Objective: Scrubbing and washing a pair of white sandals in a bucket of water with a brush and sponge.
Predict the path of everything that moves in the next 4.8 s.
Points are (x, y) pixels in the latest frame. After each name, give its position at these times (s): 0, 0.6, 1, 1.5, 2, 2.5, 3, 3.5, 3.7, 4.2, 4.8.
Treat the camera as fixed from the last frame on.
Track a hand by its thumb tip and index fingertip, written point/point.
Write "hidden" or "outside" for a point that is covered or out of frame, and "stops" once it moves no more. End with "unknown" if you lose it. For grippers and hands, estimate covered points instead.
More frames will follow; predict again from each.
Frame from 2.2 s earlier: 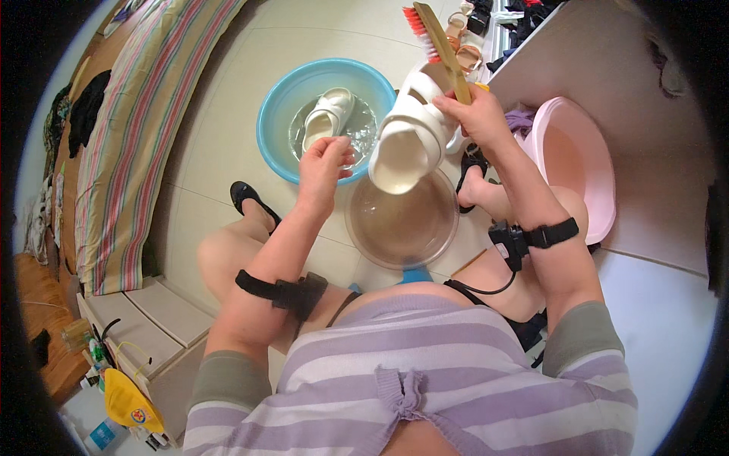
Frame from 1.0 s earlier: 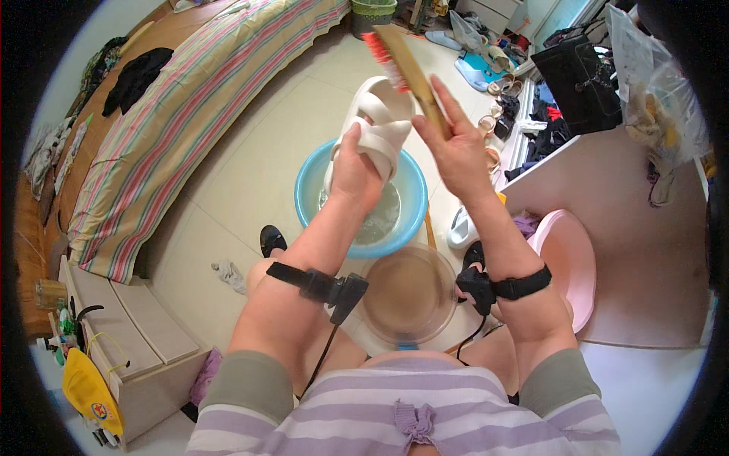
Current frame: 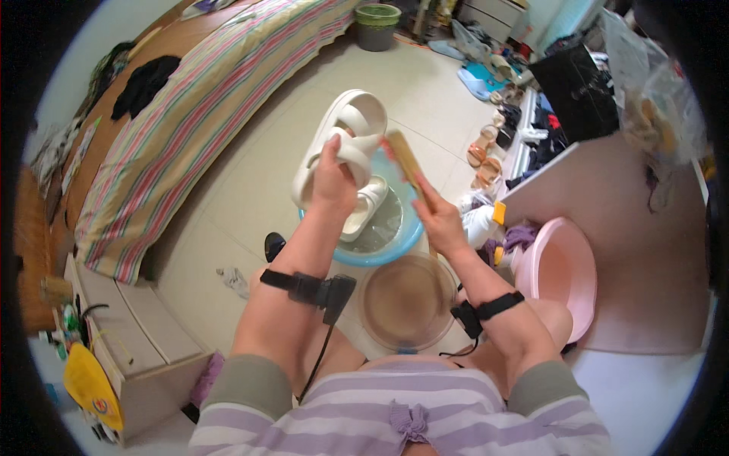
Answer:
white sandal: (342, 146) (351, 158) (347, 162) (353, 167) (361, 171) (361, 171) (339, 151) (327, 146) (334, 137) (335, 137) (331, 149)
wooden brush with red bristles: (409, 169) (437, 195) (446, 199) (447, 203) (449, 206) (443, 177) (425, 176) (420, 140) (370, 190) (418, 169) (358, 157)
left hand: (330, 134)/(352, 124) (343, 140)/(356, 135) (337, 145)/(352, 140) (345, 150)/(359, 146) (353, 155)/(365, 152) (351, 155)/(367, 154) (335, 141)/(348, 130) (308, 133)/(340, 123) (298, 131)/(333, 117) (312, 136)/(325, 124) (309, 141)/(331, 127)
right hand: (416, 193)/(421, 166) (441, 194)/(425, 194) (449, 195)/(436, 198) (440, 207)/(428, 209) (439, 207)/(431, 213) (451, 194)/(439, 203) (429, 205)/(434, 181) (430, 190)/(436, 160) (402, 221)/(400, 191) (425, 204)/(427, 176) (395, 205)/(395, 174)

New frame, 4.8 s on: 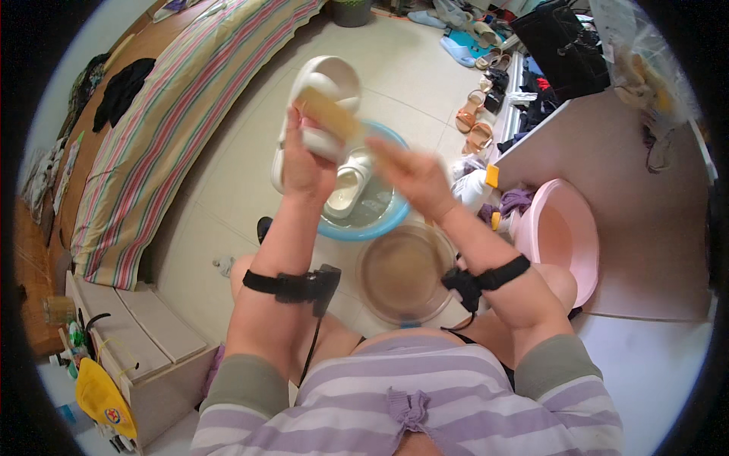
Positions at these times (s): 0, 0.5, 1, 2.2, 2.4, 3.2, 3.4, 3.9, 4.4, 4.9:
white sandal: (316, 121) (316, 103) (323, 114) (304, 116) (299, 113) (298, 108) (319, 121) (317, 114) (321, 102) (323, 102)
wooden brush with red bristles: (345, 127) (391, 163) (405, 117) (395, 93) (341, 125) (359, 124) (375, 85) (381, 70) (342, 145) (406, 139)
left hand: (292, 114)/(315, 99) (280, 106)/(304, 86) (287, 116)/(307, 100) (344, 143)/(343, 141) (345, 140)/(344, 127) (344, 146)/(343, 129) (356, 142)/(353, 137) (335, 126)/(334, 125) (283, 106)/(309, 94) (255, 103)/(301, 83)
right hand: (387, 173)/(385, 141) (412, 192)/(410, 163) (412, 156)/(416, 126) (414, 145)/(417, 111) (391, 167)/(387, 128) (400, 161)/(400, 122) (404, 141)/(405, 102) (405, 135)/(410, 100) (383, 174)/(381, 140) (408, 177)/(407, 148)

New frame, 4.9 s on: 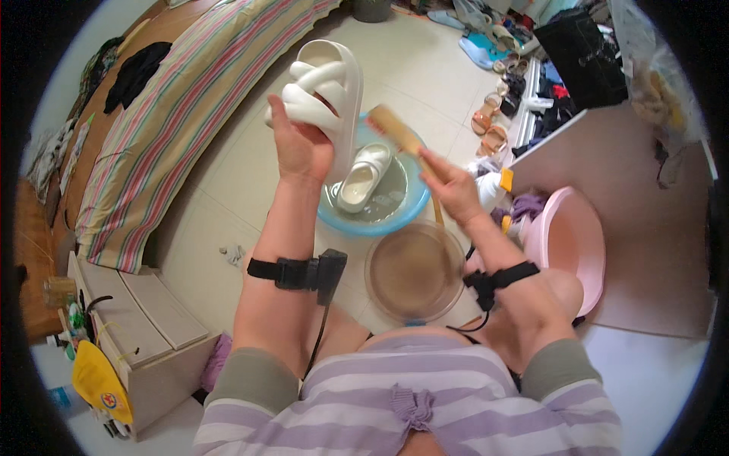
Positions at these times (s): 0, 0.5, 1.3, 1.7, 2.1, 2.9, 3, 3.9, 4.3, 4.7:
white sandal: (322, 103) (305, 114) (298, 87) (295, 86) (301, 90) (277, 83) (270, 86) (318, 117) (308, 119) (286, 113)
wooden brush with red bristles: (406, 140) (392, 116) (375, 117) (376, 125) (393, 123) (408, 133) (409, 90) (395, 67) (400, 100) (402, 127)
left hand: (255, 104)/(301, 84) (237, 111)/(287, 90) (253, 111)/(284, 89) (246, 112)/(296, 85) (294, 97)/(311, 87) (320, 114)/(310, 100) (316, 118)/(307, 103) (280, 114)/(292, 105) (267, 118)/(282, 105) (240, 118)/(255, 103)
right hand: (408, 177)/(407, 149) (406, 161)/(407, 131) (393, 166)/(394, 132) (401, 172)/(402, 135) (416, 165)/(418, 130) (422, 167)/(423, 137) (420, 144)/(425, 109) (396, 133)/(404, 102) (405, 153)/(414, 115) (411, 170)/(411, 141)

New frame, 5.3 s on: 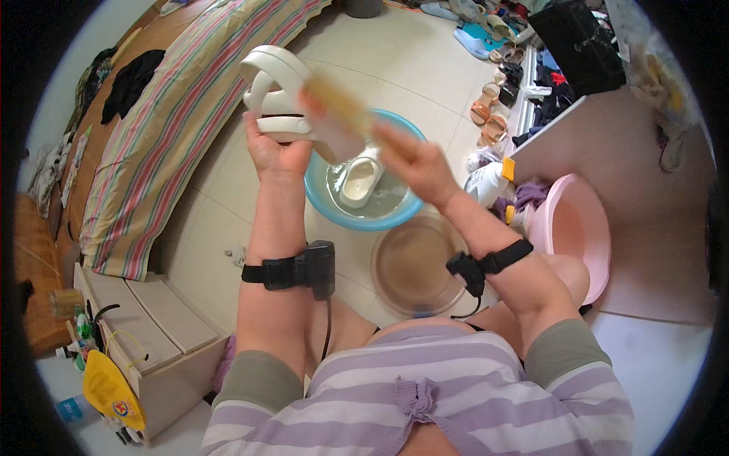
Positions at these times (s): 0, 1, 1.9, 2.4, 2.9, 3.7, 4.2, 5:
white sandal: (294, 103) (334, 72) (312, 82) (320, 91) (326, 95) (336, 94) (330, 96) (314, 87)
wooden brush with red bristles: (355, 116) (427, 123) (441, 102) (441, 74) (411, 97) (407, 88) (442, 118) (406, 106)
left hand: (246, 114)/(265, 92) (291, 86)/(301, 81) (344, 115)/(340, 109) (350, 124)/(343, 118) (360, 127)/(355, 118) (362, 131)/(356, 122) (355, 123)/(347, 115) (359, 124)/(350, 120)
right hand: (389, 168)/(384, 134) (436, 153)/(439, 118) (443, 139)/(450, 111) (438, 127)/(446, 95) (437, 134)/(434, 104) (426, 137)/(423, 108) (448, 152)/(448, 126) (429, 144)/(429, 116)

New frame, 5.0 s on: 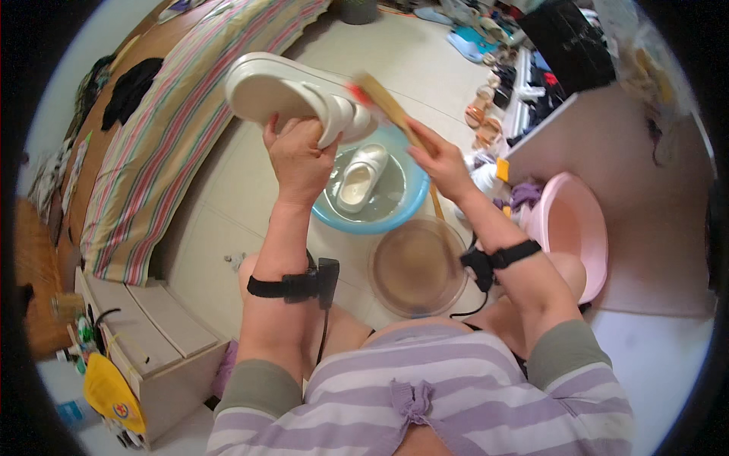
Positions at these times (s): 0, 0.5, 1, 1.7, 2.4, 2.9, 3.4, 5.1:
white sandal: (301, 98) (305, 92) (300, 100) (301, 96) (304, 106) (291, 90) (326, 138) (301, 158)
wooden brush with red bristles: (391, 112) (431, 114) (410, 74) (420, 121) (391, 102) (423, 120) (378, 105) (373, 126)
left hand: (345, 132)/(337, 129) (335, 125)/(326, 123) (327, 128)/(314, 124) (317, 120)/(307, 115) (286, 113)/(283, 111) (297, 109)/(283, 99) (311, 118)/(309, 120) (319, 132)/(322, 122)
right hand: (415, 147)/(414, 120) (435, 141)/(437, 120) (418, 121)/(423, 95) (427, 146)/(431, 119) (411, 148)/(413, 114) (428, 148)/(431, 117) (407, 147)/(406, 110) (391, 159)/(386, 127)

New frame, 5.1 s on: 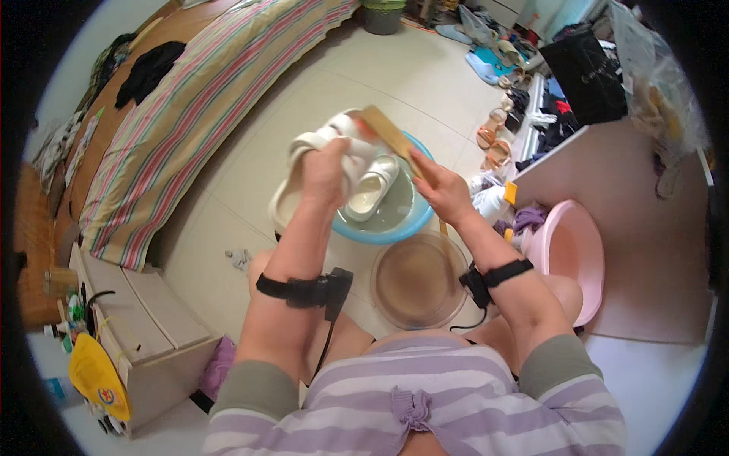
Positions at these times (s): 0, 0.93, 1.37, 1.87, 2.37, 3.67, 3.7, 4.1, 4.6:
white sandal: (321, 162) (326, 161) (327, 155) (334, 154) (335, 145) (319, 156) (312, 158) (314, 160) (328, 150)
wooden brush with red bristles: (394, 139) (402, 135) (415, 125) (414, 111) (398, 87) (387, 124) (394, 135) (388, 135) (440, 147)
right hand: (408, 173)/(407, 141) (428, 187)/(429, 158) (428, 163)/(431, 134) (422, 155)/(425, 123) (414, 146)/(419, 113) (420, 166)/(422, 134) (425, 176)/(425, 145) (416, 174)/(412, 141) (443, 179)/(443, 154)

